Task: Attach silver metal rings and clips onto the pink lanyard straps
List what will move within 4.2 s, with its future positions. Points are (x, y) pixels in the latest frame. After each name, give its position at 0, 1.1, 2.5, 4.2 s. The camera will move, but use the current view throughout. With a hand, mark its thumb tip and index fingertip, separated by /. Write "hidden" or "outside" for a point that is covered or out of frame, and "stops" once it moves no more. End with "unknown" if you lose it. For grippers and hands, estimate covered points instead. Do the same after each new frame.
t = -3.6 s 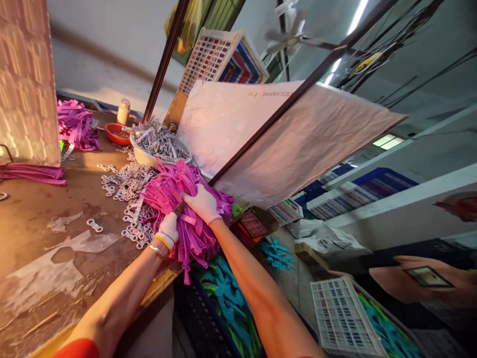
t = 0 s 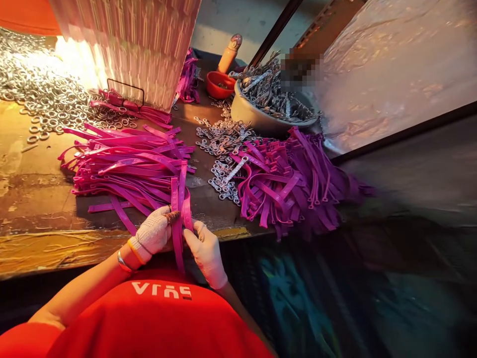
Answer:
small bunch of pink straps: (181, 211) (183, 211) (184, 215) (198, 225)
left hand: (187, 215)/(187, 213) (183, 214)/(185, 212) (177, 210)/(181, 209) (177, 243)/(176, 234)
right hand: (185, 229)/(181, 223) (183, 230)/(184, 233) (189, 232)/(187, 231) (228, 238)/(203, 242)

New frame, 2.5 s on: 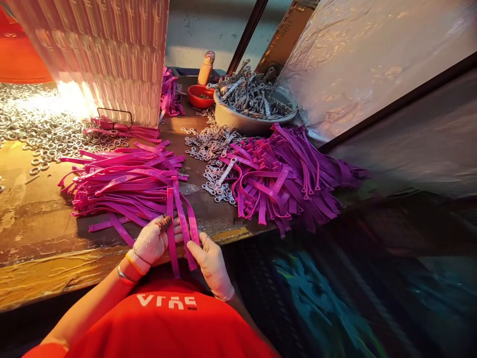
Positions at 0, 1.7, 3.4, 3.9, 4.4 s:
small bunch of pink straps: (180, 225) (190, 232) hidden hidden hidden
left hand: (174, 221)/(177, 219) (169, 251)/(167, 243) (128, 243)/(117, 224) (126, 250)/(123, 247) (123, 254)/(126, 248)
right hand: (187, 240)/(186, 240) (222, 242)/(200, 249) unknown

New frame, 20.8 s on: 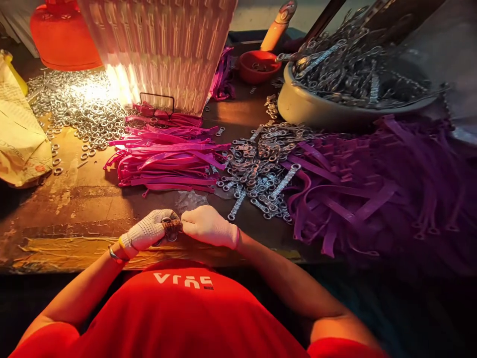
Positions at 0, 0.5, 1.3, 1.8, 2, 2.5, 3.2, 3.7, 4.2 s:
handful of silver clips: (171, 230) (155, 219) hidden hidden hidden hidden hidden hidden hidden
single pink strap: hidden hidden hidden hidden hidden (176, 215) (189, 217) (186, 219) (178, 226)
silver ring clip: hidden (182, 202) (187, 209) (191, 205) (190, 201) (182, 215) (194, 215) (200, 216) (207, 217)
left hand: (184, 222)/(175, 231) (163, 200)/(169, 204) (175, 202)/(181, 198) (181, 198)/(188, 190) (182, 200)/(185, 199) (182, 213)/(175, 224) (195, 216)/(187, 225) (181, 224)/(182, 228) (148, 229)/(158, 224)
right hand: (182, 222)/(190, 232) (187, 199)/(188, 202) (193, 213)/(191, 216) (196, 207)/(191, 201) (196, 206)/(190, 201) (186, 218)/(181, 214) (192, 223)/(192, 209) (190, 225)/(197, 220) (260, 204)/(258, 203)

